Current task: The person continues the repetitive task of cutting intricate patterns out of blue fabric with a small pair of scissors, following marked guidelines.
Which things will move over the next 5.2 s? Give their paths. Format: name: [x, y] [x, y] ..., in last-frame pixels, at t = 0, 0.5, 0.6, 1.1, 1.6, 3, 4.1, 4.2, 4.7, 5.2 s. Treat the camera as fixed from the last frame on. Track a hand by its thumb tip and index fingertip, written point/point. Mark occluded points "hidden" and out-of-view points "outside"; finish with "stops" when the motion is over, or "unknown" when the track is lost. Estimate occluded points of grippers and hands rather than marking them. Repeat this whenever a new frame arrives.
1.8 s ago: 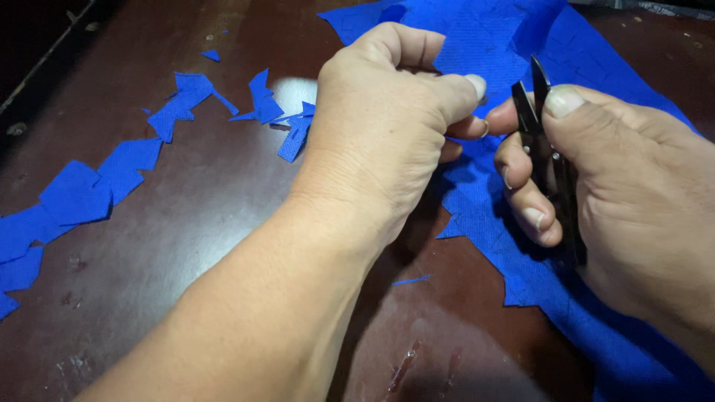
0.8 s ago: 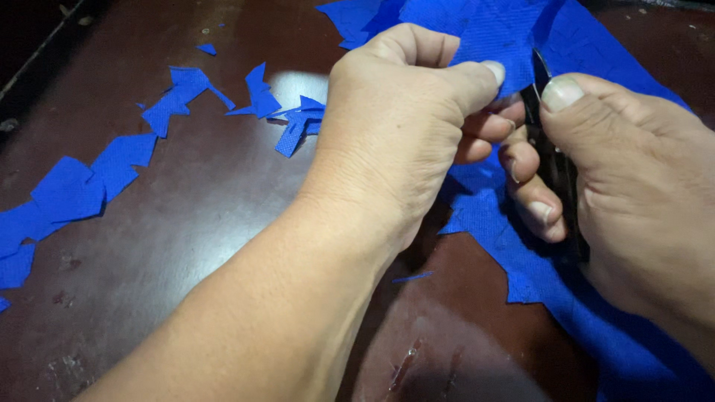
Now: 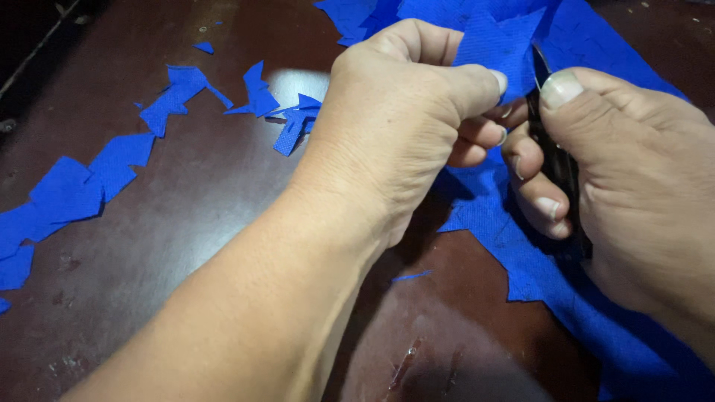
black thread snips: [557, 156] [557, 158] [557, 159] [555, 160] [553, 161] [538, 168] [550, 162] [550, 157] [537, 166] [546, 163]
small blue fabric piece: [499, 51] [495, 50] [494, 50] [495, 55] [493, 55] [485, 48] [499, 56] [496, 53] [480, 48] [495, 53]
left hand: [501, 82]/[486, 66] [486, 79]/[470, 67] [488, 74]/[471, 64] [491, 80]/[477, 64] [485, 80]/[468, 60] [466, 43]/[451, 47] [490, 69]/[460, 67] [487, 67]/[462, 62] [463, 44]/[443, 50] [483, 62]/[456, 57]
right hand: [544, 76]/[513, 131] [543, 77]/[507, 119] [542, 77]/[506, 119] [541, 80]/[507, 123] [536, 80]/[507, 121] [505, 94]/[471, 139] [528, 80]/[523, 141] [537, 81]/[524, 140] [511, 94]/[470, 135] [524, 82]/[508, 138]

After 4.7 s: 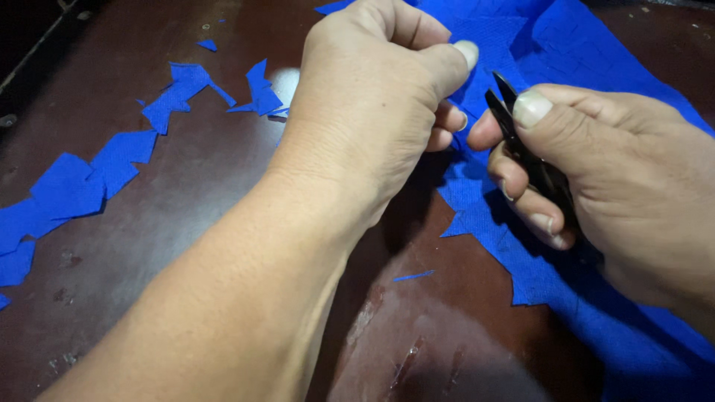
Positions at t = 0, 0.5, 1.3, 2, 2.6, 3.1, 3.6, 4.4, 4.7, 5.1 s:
black thread snips: [541, 168] [549, 165] [562, 162] [543, 167] [560, 158] [551, 167] [547, 168] [560, 159] stops
small blue fabric piece: [486, 50] [501, 55] [511, 66] [488, 50] [514, 62] [501, 56] [508, 55] stops
left hand: [470, 46]/[450, 52] [489, 64]/[462, 58] [506, 90]/[475, 73] [461, 50]/[453, 45] [502, 79]/[496, 85] [477, 63]/[473, 55] [478, 56]/[474, 53] [502, 89]/[487, 83] [500, 88]/[483, 79] [495, 87]/[481, 76]
right hand: [516, 96]/[475, 136] [529, 84]/[513, 139] [544, 79]/[544, 132] [520, 94]/[479, 134] [550, 78]/[548, 137] [533, 89]/[495, 123] [524, 90]/[494, 130] [545, 75]/[517, 130] [544, 79]/[516, 127] [538, 79]/[525, 134]

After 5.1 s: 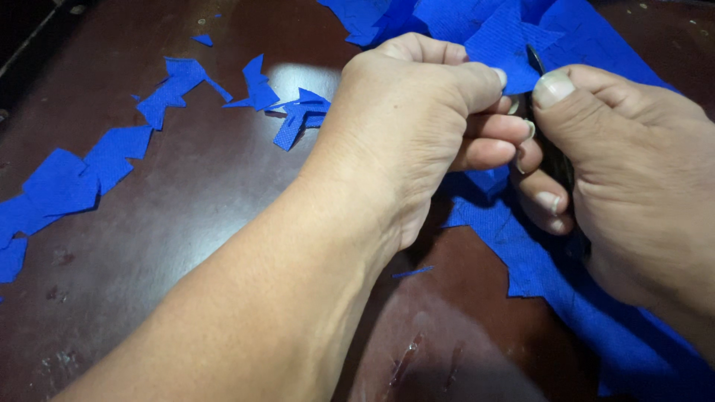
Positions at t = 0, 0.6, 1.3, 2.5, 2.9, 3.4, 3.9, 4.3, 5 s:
small blue fabric piece: [506, 51] [499, 46] [503, 51] [515, 76] [520, 56] [531, 57] [538, 61] [538, 59] [482, 69]
left hand: [494, 81]/[480, 69] [467, 68]/[478, 40] [495, 84]/[482, 70] [497, 98]/[476, 84] [500, 62]/[483, 61] [528, 65]/[504, 74] [536, 82]/[503, 86] [532, 80]/[498, 86] [462, 67]/[452, 63]
right hand: [537, 72]/[523, 128] [522, 84]/[494, 124] [531, 81]/[524, 160] [537, 80]/[526, 154] [543, 85]/[518, 152] [548, 76]/[520, 140] [552, 72]/[549, 128] [551, 74]/[545, 137] [549, 83]/[494, 117]

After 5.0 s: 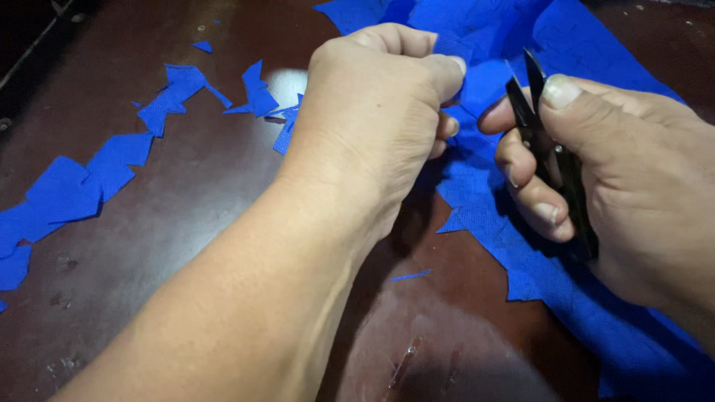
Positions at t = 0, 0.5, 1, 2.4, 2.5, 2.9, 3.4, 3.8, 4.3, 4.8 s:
black thread snips: [553, 156] [554, 155] [542, 163] [550, 167] [552, 164] [555, 162] [575, 138] [595, 131] [547, 158] [549, 164]
small blue fabric piece: [475, 74] [453, 70] [484, 90] [500, 104] [506, 101] [505, 97] [499, 88] [510, 97] [480, 57] [487, 76]
left hand: [456, 72]/[445, 68] [436, 62]/[444, 78] [478, 50]/[469, 71] [502, 63]/[483, 81] [521, 85]/[480, 83] [502, 90]/[479, 89] [463, 112]/[494, 80] [509, 118]/[499, 96] [465, 37]/[435, 72] [467, 72]/[435, 95]
right hand: [542, 87]/[489, 120] [547, 80]/[483, 119] [524, 89]/[490, 137] [528, 84]/[554, 140] [532, 80]/[559, 131] [540, 79]/[539, 148] [610, 42]/[521, 95] [536, 101]/[554, 88] [534, 88]/[473, 115] [528, 89]/[490, 124]

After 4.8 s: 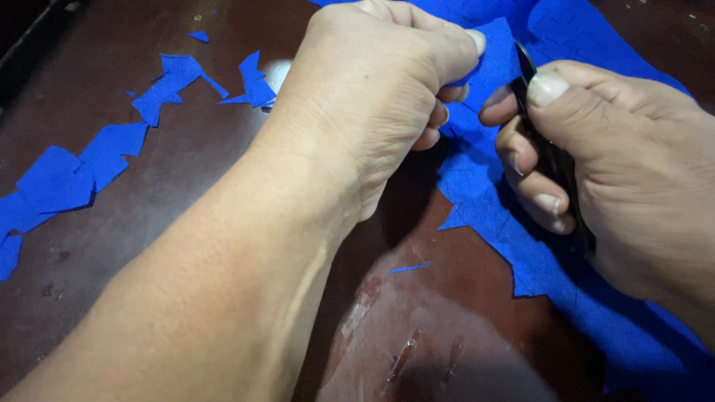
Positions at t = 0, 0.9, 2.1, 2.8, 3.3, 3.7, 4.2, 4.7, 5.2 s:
black thread snips: [553, 154] [552, 157] [588, 126] [543, 146] [547, 151] [546, 152] [550, 148] [556, 141] [559, 140]
small blue fabric piece: [492, 61] [496, 65] [507, 95] [471, 43] [482, 47] [483, 48] [479, 48] [451, 7] [455, 6]
left hand: [471, 58]/[438, 80] [478, 48]/[462, 68] [487, 109]/[504, 86] [470, 31]/[448, 47] [484, 27]/[457, 59] [483, 37]/[455, 68] [480, 30]/[460, 61] outside outside
right hand: [532, 77]/[493, 114] [523, 80]/[501, 114] [538, 84]/[527, 81] [532, 66]/[470, 100] [533, 76]/[486, 112] [532, 77]/[487, 118] [542, 71]/[494, 109] [551, 67]/[496, 101] [556, 67]/[495, 96]

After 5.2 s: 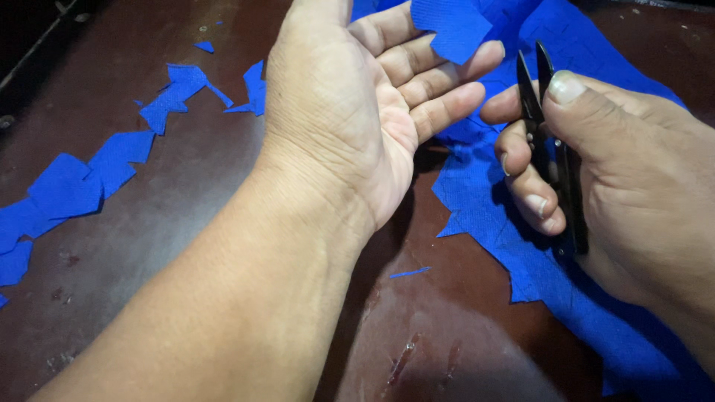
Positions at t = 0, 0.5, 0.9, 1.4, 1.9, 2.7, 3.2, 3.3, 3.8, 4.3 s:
black thread snips: [553, 148] [554, 149] [545, 153] [550, 159] [543, 157] [560, 150] [565, 114] [573, 73] [569, 74] [588, 41]
small blue fabric piece: [451, 22] [460, 35] [451, 40] [144, 148] [140, 154] [26, 152] stops
large blue fabric sheet: [525, 185] [525, 185] [525, 185] [525, 185] [525, 185] [525, 185] [539, 143] [535, 140] [525, 145] [547, 150]
left hand: outside/[447, 1] [453, 74]/[463, 43] [454, 45]/[450, 22] [102, 122]/[135, 105] [99, 154]/[134, 118] [374, 179]/[340, 180] [452, 169]/[444, 153] [431, 137]/[428, 134] [438, 91]/[424, 71] [440, 21]/[464, 117]
right hand: [549, 79]/[492, 106] [548, 73]/[483, 105] [544, 76]/[482, 106] [545, 89]/[494, 111] [538, 91]/[488, 109] [523, 116]/[493, 100] [530, 90]/[502, 73] [533, 102]/[519, 87] [558, 86]/[544, 70] [577, 51]/[556, 57]

